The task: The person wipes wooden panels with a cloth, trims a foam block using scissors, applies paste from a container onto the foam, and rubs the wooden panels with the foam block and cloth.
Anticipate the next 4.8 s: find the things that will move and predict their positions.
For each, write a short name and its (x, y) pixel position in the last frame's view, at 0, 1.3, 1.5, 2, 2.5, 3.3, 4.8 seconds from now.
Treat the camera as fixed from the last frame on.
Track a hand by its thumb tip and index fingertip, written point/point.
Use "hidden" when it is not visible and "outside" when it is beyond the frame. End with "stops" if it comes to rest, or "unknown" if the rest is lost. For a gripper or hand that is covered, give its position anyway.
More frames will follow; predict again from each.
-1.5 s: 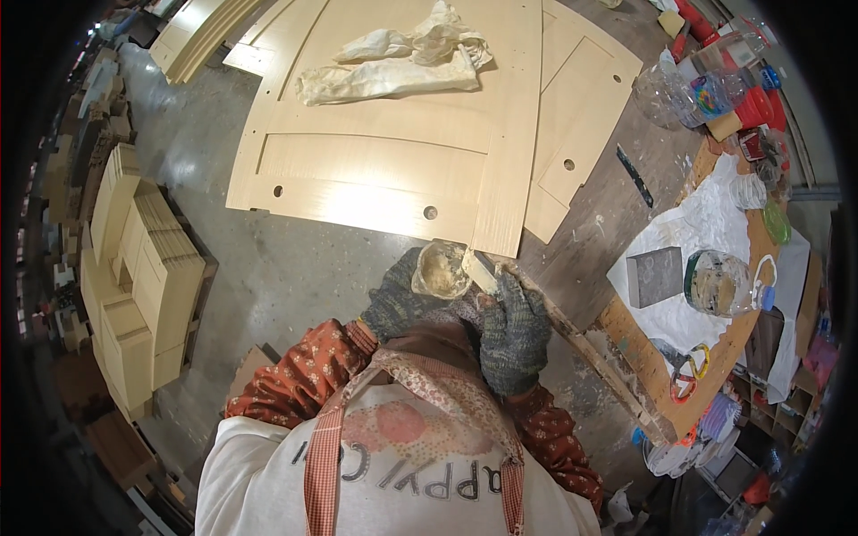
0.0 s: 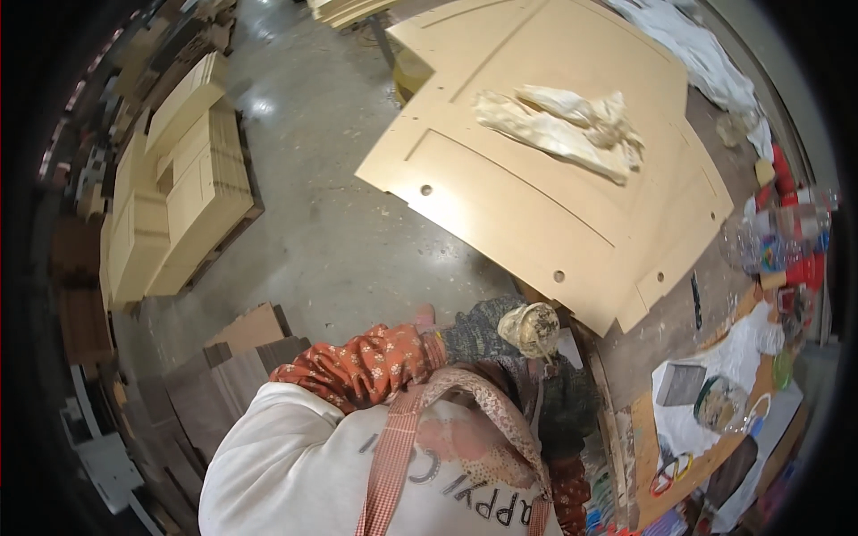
small plastic cup of beige putty: (534, 330) (340, 227) (319, 213) (501, 261) (747, 357) (740, 353) (740, 353)
narrow putty spatula: (547, 356) (415, 253) (424, 241) (561, 345) (614, 354) (675, 362) (541, 348)
left hand: (519, 333)/(530, 313) (351, 243)/(366, 218) (345, 236)/(350, 198) (491, 264)/(528, 246) (729, 363)/(740, 339) (505, 282)/(545, 233) (437, 233)/(462, 225)
right hand: (553, 374)/(564, 356) (434, 280)/(434, 251) (443, 277)/(451, 250) (536, 374)/(558, 363) (647, 473)/(662, 469) (659, 396)/(668, 382) (533, 388)/(544, 371)

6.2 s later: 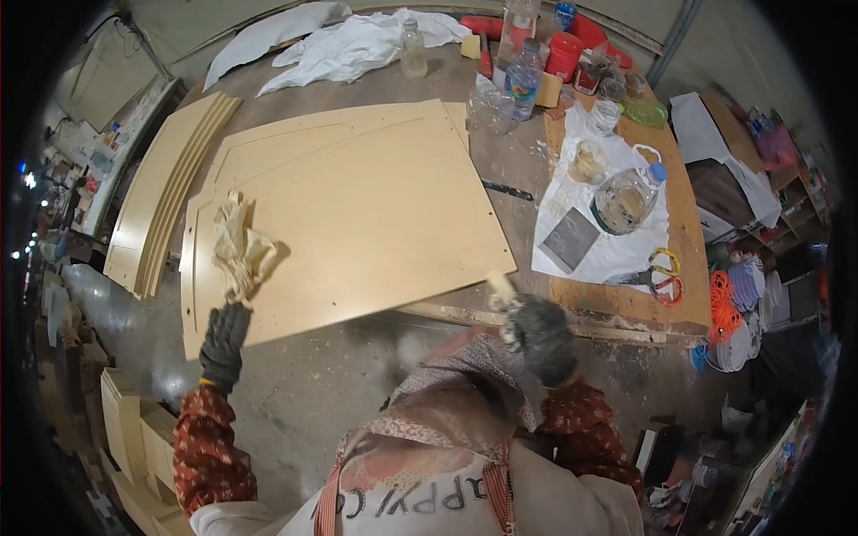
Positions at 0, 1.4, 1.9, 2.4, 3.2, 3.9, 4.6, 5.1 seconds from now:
narrow putty spatula: (503, 291) (479, 344) (476, 338) (518, 282) (507, 221) (572, 158) (616, 115) (621, 114)
light wooden door panel: (349, 221) (337, 264) (335, 259) (333, 260) (333, 254) (331, 241) (327, 229) (327, 232)
left hand: (233, 336)/(245, 311) (372, 338)/(384, 315) (371, 331)/(382, 315) (365, 347)/(372, 338) (372, 338)/(378, 331) (391, 314)/(401, 296) (382, 310)/(389, 296) (377, 303)/(382, 289)
right hand: (511, 322)/(510, 307) (499, 365)/(492, 348) (498, 359)/(488, 346) (527, 301)/(527, 287) (527, 245)/(519, 232) (651, 134)/(653, 126) (619, 104)/(620, 94) (549, 99)/(533, 78)

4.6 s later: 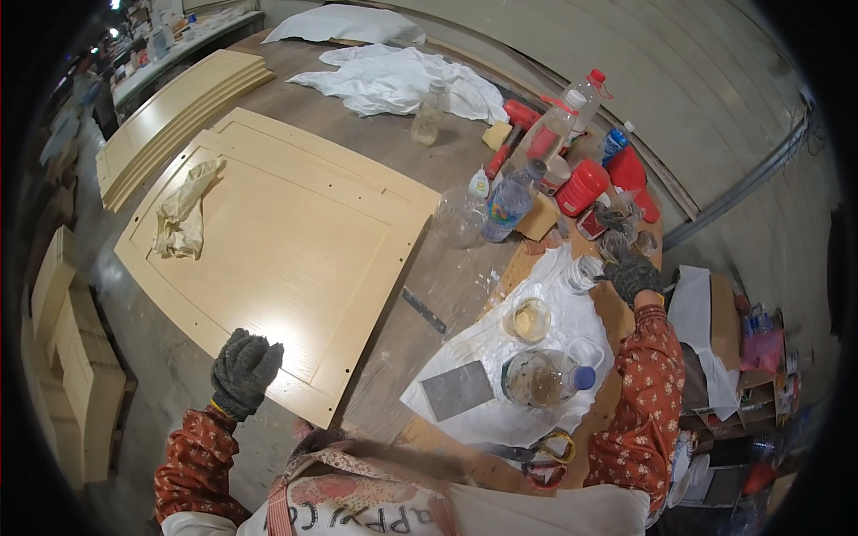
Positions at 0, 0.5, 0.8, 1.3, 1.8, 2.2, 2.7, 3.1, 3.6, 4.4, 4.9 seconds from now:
yellow foam block: (536, 218) (536, 226) (569, 210) (603, 340) (466, 414) (434, 380) (419, 375) (397, 370) (400, 375) (452, 419) (494, 466)
cut clear jug top with blue cap: (543, 378) (543, 378) (543, 378) (543, 378) (543, 378) (543, 381) (645, 342) (608, 361) stops
scissors with red and yellow handles: (531, 457) (531, 457) (531, 457) (531, 457) (531, 457) (531, 457) (531, 457) (531, 457) (531, 457) (554, 520) (531, 496)
left hand: (273, 356)/(280, 351) (271, 349)/(275, 345) (267, 350)/(271, 346) (293, 390)/(315, 349) (458, 440)/(493, 387) (435, 407)/(422, 352) (430, 411)/(402, 328) (418, 408)/(381, 326) (415, 410)/(377, 335) (448, 453)/(451, 386) (476, 485)/(509, 435)
right hand: (609, 265)/(617, 253) (541, 227)/(540, 198) (586, 224)/(587, 190) (608, 365)/(603, 330) (531, 406)/(521, 379) (557, 380)/(576, 333) (686, 348)/(707, 318) (644, 338)/(668, 306) (565, 449)/(567, 433) (541, 515)/(558, 494) (525, 509)/(545, 483)

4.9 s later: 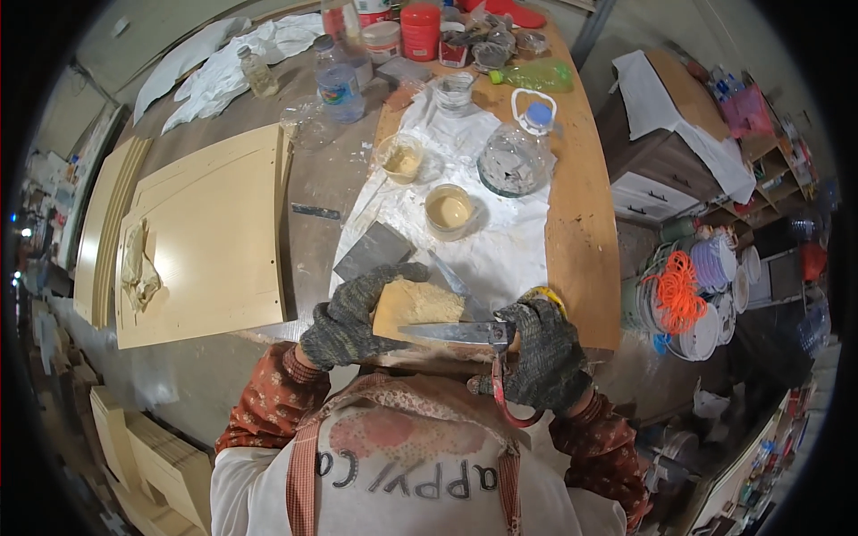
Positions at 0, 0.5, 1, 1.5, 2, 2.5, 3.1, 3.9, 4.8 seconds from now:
yellow foam block: (417, 312) (425, 331) (425, 345) (424, 348) (428, 360) (404, 331) (395, 341) (364, 287) (357, 299)
scissors with red and yellow handles: (496, 334) (489, 347) (489, 360) (488, 359) (471, 353) (478, 355) (470, 353) (487, 322) (434, 302)
left hand: (414, 341)/(417, 272) (426, 369)/(446, 307) (415, 369)/(432, 314) (410, 359)/(420, 308) (402, 362)/(419, 331) (410, 369)/(414, 314) (397, 367)/(407, 312) (386, 321)/(360, 267) (392, 298)/(380, 264)
right hand: (507, 354)/(508, 313) (481, 382)/(506, 331) (493, 386)/(501, 348) (498, 381)/(501, 345) (474, 381)/(485, 335) (490, 376)/(492, 339) (483, 381)/(487, 347) (498, 348)/(503, 317) (449, 338)/(450, 291)

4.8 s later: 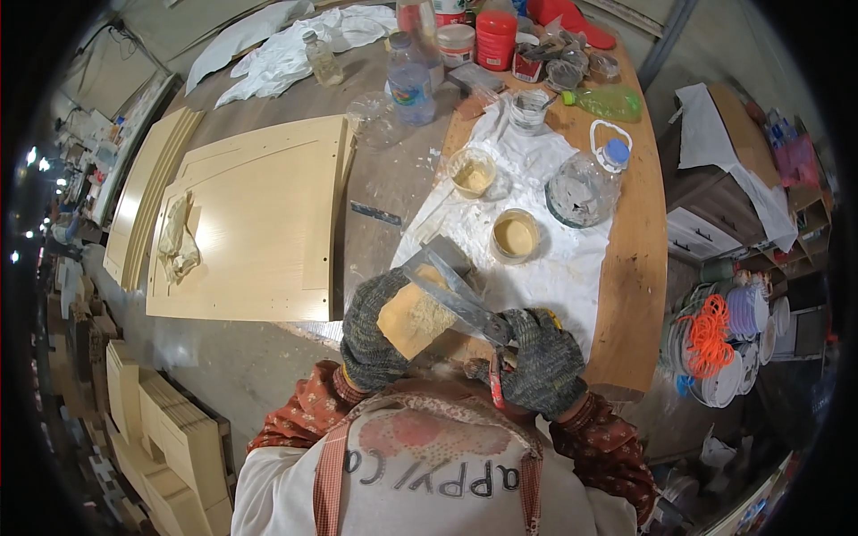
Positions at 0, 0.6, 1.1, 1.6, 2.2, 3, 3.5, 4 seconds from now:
yellow foam block: (417, 315) (418, 320) (405, 313) (399, 312) (431, 334) (334, 288) (305, 365) (320, 335)
scissors with red and yellow handles: (489, 326) (491, 329) (492, 328) (474, 335) (509, 335) (536, 326) stops
clear cut plastic bottle dome: (375, 119) (375, 119) (375, 119) (375, 119) (375, 119) (375, 119) (381, 125) (458, 129)
left hand: (452, 318)/(445, 283) (445, 320)/(445, 293) (419, 314)/(413, 289) (411, 345)/(394, 290) (419, 338)/(428, 287) (354, 317)/(324, 264) (328, 373)/(304, 345) (350, 357)/(322, 309)
right hand: (497, 362)/(506, 316) (499, 363)/(510, 319) (496, 365)/(509, 326) (484, 360)/(493, 314) (529, 356)/(540, 317) (508, 238)/(491, 191) (403, 134)/(367, 106) (497, 142)/(437, 80)

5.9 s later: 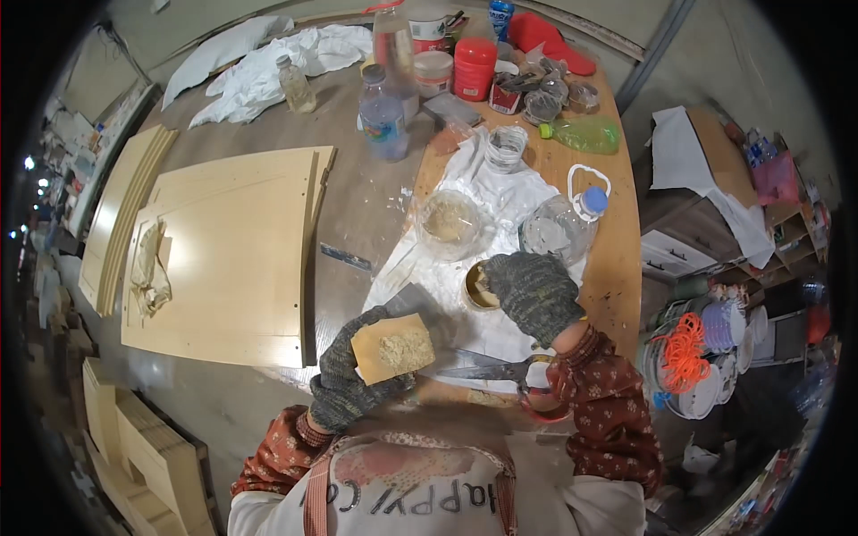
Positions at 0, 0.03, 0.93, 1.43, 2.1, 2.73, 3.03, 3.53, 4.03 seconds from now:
narrow putty spatula: (484, 283) (484, 282) (518, 286) (476, 309) (450, 348) (473, 299) (427, 333) (460, 308) hidden
yellow foam block: (393, 348) (392, 349) (440, 309) (442, 334) (426, 319) (408, 315) (395, 303) (384, 306) (400, 299)
left hand: (408, 377)/(377, 314) (409, 378)/(378, 315) (458, 336)/(429, 284) (464, 338)/(452, 297) (440, 339)/(410, 290) (432, 341)/(401, 292) (410, 327)/(388, 288) (399, 328)/(380, 291) (426, 332)/(417, 301)
right hand: (495, 277)/(495, 270) (493, 275)/(493, 269) (559, 301)/(556, 287) (526, 330)/(526, 309) (469, 378)/(471, 357) (505, 338)/(501, 324) (445, 387)/(449, 369) (494, 338)/(490, 324) (464, 354)/(468, 337)

